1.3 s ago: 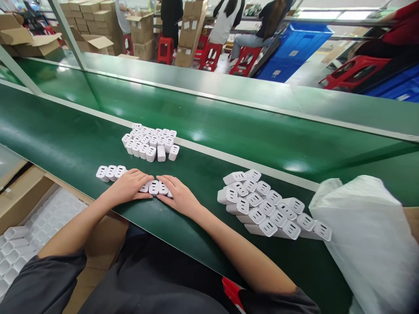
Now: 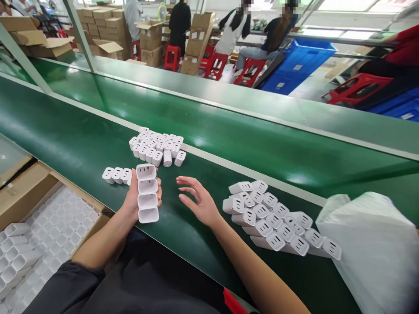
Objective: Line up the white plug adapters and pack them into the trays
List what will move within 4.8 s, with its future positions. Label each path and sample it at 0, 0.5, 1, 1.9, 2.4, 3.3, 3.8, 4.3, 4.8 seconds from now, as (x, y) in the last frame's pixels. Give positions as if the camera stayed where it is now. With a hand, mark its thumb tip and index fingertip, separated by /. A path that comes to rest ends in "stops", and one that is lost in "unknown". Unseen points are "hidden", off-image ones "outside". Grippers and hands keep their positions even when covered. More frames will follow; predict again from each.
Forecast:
group of four white plug adapters: (148, 194) (97, 217) (39, 256) hidden hidden hidden hidden hidden hidden
group of three white plug adapters: (125, 176) (125, 176) (125, 176) (125, 176) (125, 176) (145, 187) (113, 189) (73, 233) outside
left hand: (135, 164)/(159, 171) (88, 197)/(111, 191) outside (14, 299)/(22, 295) (133, 196)/(131, 170) (149, 196)/(149, 179) (88, 176)/(122, 175) (46, 230)/(77, 212) outside
right hand: (181, 195)/(178, 178) (108, 221)/(88, 206) (64, 250)/(29, 261) (48, 218)/(26, 226) (144, 198)/(139, 174) (153, 191)/(154, 192) (136, 194)/(124, 173) (74, 237)/(48, 233) (21, 311)/outside

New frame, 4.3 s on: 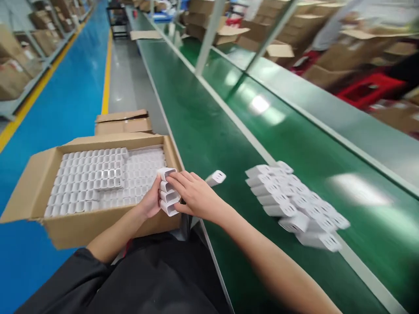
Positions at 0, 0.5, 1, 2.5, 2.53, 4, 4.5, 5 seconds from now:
group of three white plug adapters: (168, 192) (102, 197) (107, 193) hidden hidden hidden hidden hidden
white plug adapter: (215, 179) (215, 179) (215, 179) (137, 168) (134, 167) hidden hidden hidden
white plug adapter: hidden hidden hidden hidden hidden hidden (260, 185) (272, 226)
white plug adapter: hidden hidden hidden hidden hidden (276, 186) (273, 196) (285, 241)
white plug adapter: hidden hidden hidden hidden hidden (283, 194) (280, 208) (295, 258)
white plug adapter: hidden hidden hidden hidden hidden hidden (283, 220) (299, 273)
left hand: (159, 174)/(173, 178) (78, 200)/(74, 194) (90, 197)/(92, 205) (146, 170)/(147, 163) (143, 169)/(143, 162) (267, 194)/(293, 181) (263, 193)/(292, 187) (280, 243)/(311, 247)
right hand: (174, 199)/(163, 180) (109, 198)/(106, 203) (132, 178)/(116, 179) (186, 186)/(188, 166) (186, 187)/(188, 167) (288, 212)/(293, 196) (290, 231)/(289, 212) (308, 285)/(309, 266)

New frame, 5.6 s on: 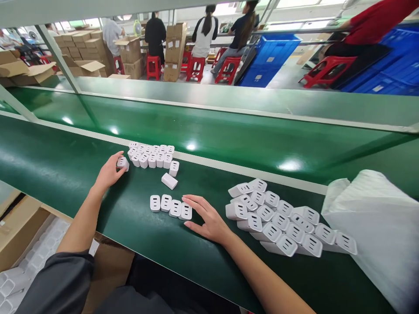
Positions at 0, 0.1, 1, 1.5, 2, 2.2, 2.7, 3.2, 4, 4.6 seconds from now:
white plug adapter: (169, 181) (169, 181) (167, 183) (162, 181) (169, 185) (161, 181) (130, 194) hidden hidden hidden
white plug adapter: (122, 163) (125, 172) (145, 204) (145, 204) (145, 204) (145, 204) (145, 204) (148, 202) (154, 199) (164, 199)
white plug adapter: (155, 202) (155, 202) (155, 202) (155, 202) (155, 202) (155, 202) (155, 202) (155, 202) (163, 198) (174, 200)
white plug adapter: (166, 202) (166, 202) (166, 202) (166, 202) (166, 202) (166, 202) (166, 202) (166, 202) (166, 202) (185, 200)
white plug adapter: (175, 208) (175, 208) (175, 208) (175, 208) (175, 208) (175, 208) (175, 208) (175, 208) (175, 208) (194, 205)
white plug adapter: (174, 168) (174, 168) (174, 168) (178, 170) (197, 210) (196, 209) (197, 211) (197, 214) (201, 215) hidden
left hand: (125, 168)/(124, 153) (130, 177)/(128, 161) (169, 176)/(168, 178) (169, 189)/(169, 178) (175, 195)/(179, 181) (165, 192)/(169, 178) (135, 201)/(139, 193) unknown
right hand: (185, 221)/(181, 199) (186, 222)/(181, 199) (195, 195)/(192, 182) (177, 177)/(178, 166) (195, 222)/(193, 201) (195, 224)/(193, 201) (197, 222)/(194, 201) (195, 221)/(192, 201) (192, 219)/(194, 197) (194, 217)/(186, 204)

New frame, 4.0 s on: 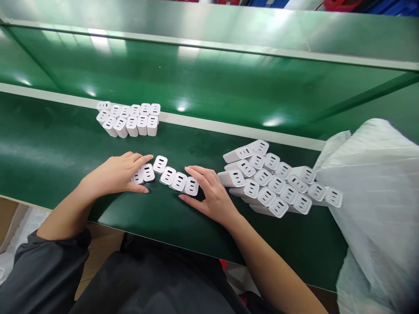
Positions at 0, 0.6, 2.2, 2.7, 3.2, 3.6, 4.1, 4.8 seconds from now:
white plug adapter: (137, 176) (149, 175) hidden hidden (139, 175) stops
white plug adapter: (148, 173) (160, 173) (139, 175) (140, 175) (149, 176) stops
white plug adapter: (160, 165) (173, 173) (149, 178) (150, 177) (159, 178) (160, 180) stops
white plug adapter: (168, 176) (184, 178) (159, 178) (160, 177) (169, 180) (171, 181) stops
left hand: (148, 188)/(152, 157) (159, 181)/(161, 167) (144, 196)/(153, 171) (134, 199)/(149, 165) (134, 192)/(149, 164) (122, 188)/(143, 164) (121, 186)/(143, 166) (122, 188)/(145, 170)
right hand: (181, 193)/(184, 169) (183, 190)/(174, 179) unknown

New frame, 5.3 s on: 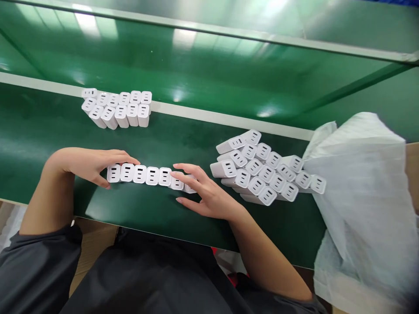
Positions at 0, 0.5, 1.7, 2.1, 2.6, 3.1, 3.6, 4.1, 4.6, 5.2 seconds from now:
white plug adapter: (114, 174) (112, 174) (112, 175) (111, 174) (111, 174) (111, 174) (112, 176) (110, 180) (110, 180) (106, 188)
white plug adapter: (127, 173) (125, 175) (124, 178) (123, 177) (123, 177) (123, 176) (125, 179) stops
white plug adapter: (139, 174) (137, 177) (135, 180) stops
white plug adapter: (152, 176) (150, 179) (148, 184) stops
white plug adapter: (165, 176) (162, 182) (161, 185) (204, 152) (205, 160) stops
white plug adapter: (177, 181) (176, 187) (175, 190) (175, 190) (175, 190) (160, 192) (163, 189) stops
white plug adapter: (190, 187) (190, 192) hidden (191, 193) (191, 193) (173, 194) stops
left hand: (112, 186)/(138, 164) (119, 187)/(139, 168) (120, 189)/(139, 170) (120, 184)/(138, 166) (120, 183)/(138, 165) (121, 186)/(137, 165) (124, 185)/(141, 170) (131, 174)/(141, 169) (131, 174)/(142, 170) (132, 199)/(141, 164)
right hand: (180, 195)/(170, 175) (179, 197)/(172, 176) (163, 195)/(161, 188) (206, 163)/(208, 150) (194, 193)/(195, 176) (167, 199)/(167, 184) (165, 196)/(164, 179) (162, 198)/(163, 176) (163, 196)/(162, 177) (160, 199)/(161, 174)

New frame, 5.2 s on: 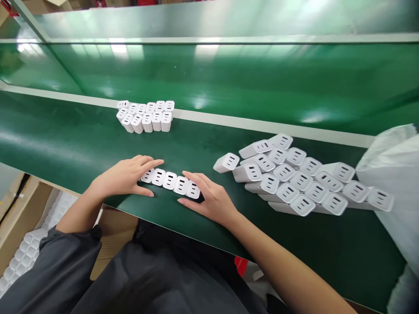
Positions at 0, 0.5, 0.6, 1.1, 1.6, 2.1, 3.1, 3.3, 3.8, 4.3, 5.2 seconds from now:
white plug adapter: (133, 180) (131, 185) (127, 201) (106, 224) hidden hidden hidden hidden hidden hidden hidden
white plug adapter: (148, 175) (136, 180) (122, 190) (94, 218) (66, 228) hidden hidden hidden hidden hidden hidden
white plug adapter: (158, 177) (142, 175) (119, 176) (85, 208) (59, 231) (42, 234) hidden hidden hidden hidden hidden
white plug adapter: (170, 181) (170, 181) (170, 181) (170, 181) (170, 181) (170, 181) (170, 181) (166, 185) (158, 194) (108, 211) hidden
white plug adapter: (181, 185) (182, 187) (182, 187) (182, 187) (182, 187) (182, 187) (182, 187) (174, 186) (154, 184) (93, 213) hidden
white plug adapter: (193, 189) (194, 191) (194, 191) (194, 191) (194, 191) (194, 191) (194, 191) (191, 192) (149, 170) (82, 211) hidden
left hand: (154, 193)/(163, 162) (133, 178)/(141, 166) (105, 172)/(130, 172) (77, 209)/(103, 193) (39, 270)/(42, 264) (47, 266)/(48, 258) (161, 215)/(159, 187) (195, 207)/(201, 181) (130, 165)/(155, 162) (55, 242)/(66, 227) (52, 266)/(60, 257)
right hand: (180, 196)/(182, 172) (189, 194)/(192, 169) (182, 199)/(182, 176) (100, 212)/(94, 212) (66, 224)/(67, 227) (50, 231)/(50, 228) (169, 168)/(153, 155) (208, 174)/(189, 151) (167, 201)/(157, 185) (96, 210)/(82, 215) (48, 220)/(45, 229)

